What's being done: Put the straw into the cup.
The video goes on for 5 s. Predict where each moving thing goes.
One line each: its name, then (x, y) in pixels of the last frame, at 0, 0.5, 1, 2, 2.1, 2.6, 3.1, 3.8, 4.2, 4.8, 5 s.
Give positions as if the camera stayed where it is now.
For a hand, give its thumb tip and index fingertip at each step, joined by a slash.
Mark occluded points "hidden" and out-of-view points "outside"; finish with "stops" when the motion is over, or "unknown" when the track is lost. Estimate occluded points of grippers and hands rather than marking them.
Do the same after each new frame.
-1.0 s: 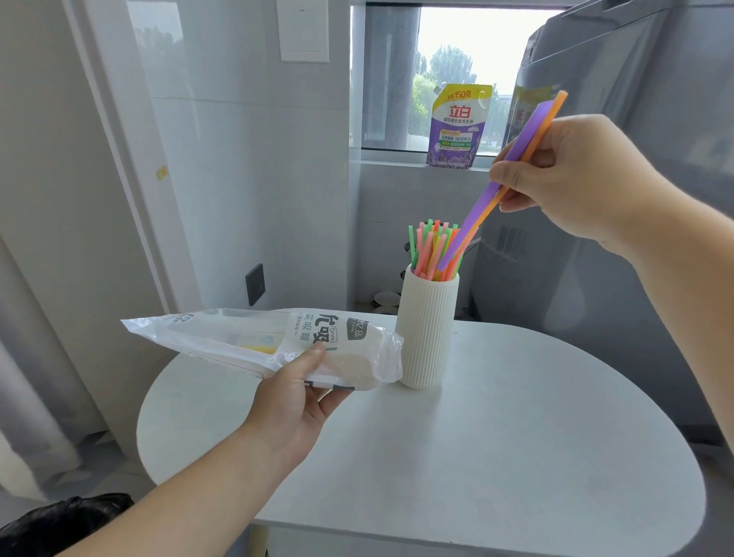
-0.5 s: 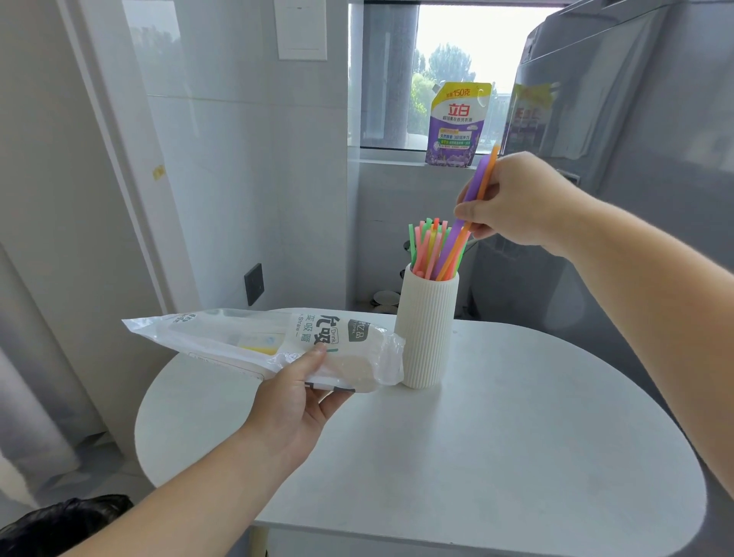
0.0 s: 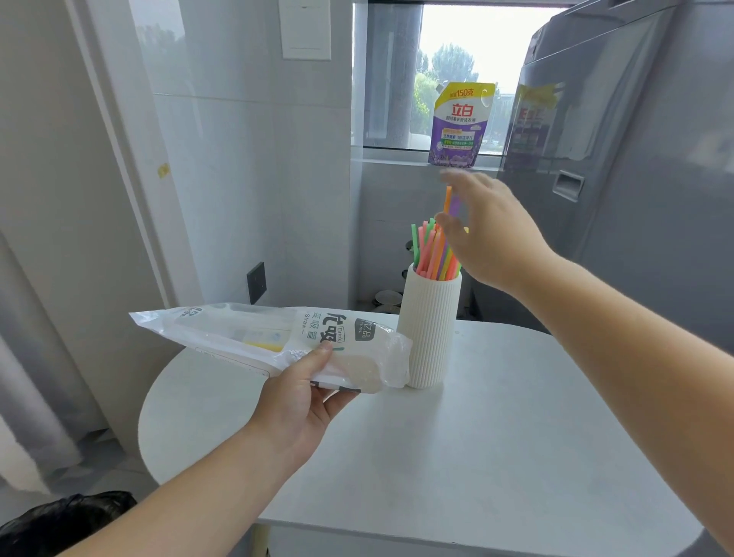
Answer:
white plastic straw wrapper: (281, 342) (273, 324) (342, 291) (297, 305) (289, 303) (282, 319) (284, 320) (256, 336) (265, 333) (271, 333) (272, 333)
yellow, orange and pink straw bunch: (266, 345) (250, 324) (350, 340) (369, 356) (381, 357) (446, 351) (452, 343) (528, 252) (571, 165) (517, 184) (517, 162)
left hand: (335, 347)/(332, 332) (344, 340)/(341, 318) (392, 364)/(400, 330) (356, 343)/(360, 316) (353, 340)/(354, 315) (347, 335)/(354, 312) (348, 334)/(353, 311) (313, 330)/(316, 316) (321, 334)/(325, 321) (325, 338)/(329, 320) (327, 338)/(330, 322)
right hand: (442, 213)/(444, 174) (473, 283)/(459, 272) (420, 396)/(383, 387) (430, 368)/(429, 376) (438, 361)/(435, 367) (463, 336)/(446, 333) (446, 337)/(434, 341) (557, 220)/(541, 239) (579, 125)/(567, 141) (511, 159)/(500, 158) (512, 137)/(509, 146)

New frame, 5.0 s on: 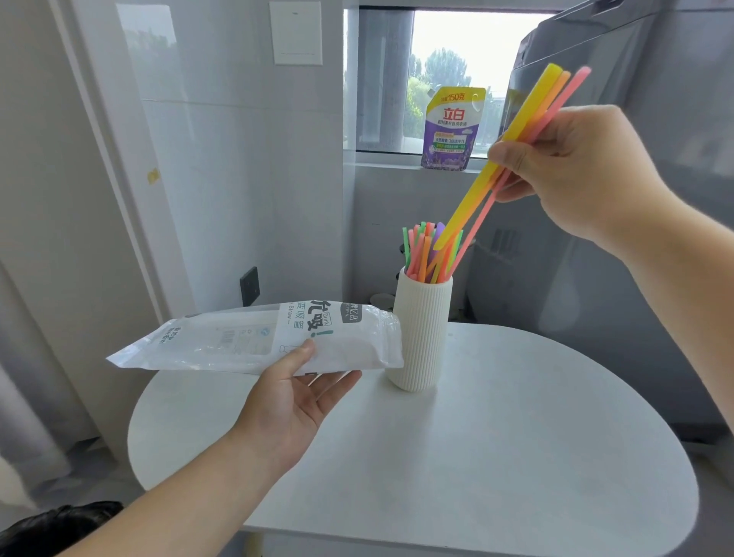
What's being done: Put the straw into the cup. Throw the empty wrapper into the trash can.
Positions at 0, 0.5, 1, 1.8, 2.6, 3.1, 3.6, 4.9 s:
white plastic straw wrapper: (264, 339) (269, 339) (272, 339) (274, 340) (277, 340) (292, 330) (338, 372) outside
yellow, orange and pink straw bunch: (502, 168) (491, 171) (469, 203) (443, 235) (434, 254) stops
left hand: (318, 343)/(322, 326) (322, 344)/(324, 326) (327, 346)/(327, 324) (325, 346)/(329, 326) (329, 347)/(332, 328) (348, 359)/(350, 331) (356, 376)/(375, 378) outside
right hand: (498, 143)/(494, 152) (482, 148)/(479, 160) (461, 184)/(463, 198) (427, 238)/(440, 241) (440, 225)/(433, 209) (436, 242)/(443, 204) (426, 388)/(406, 409) outside

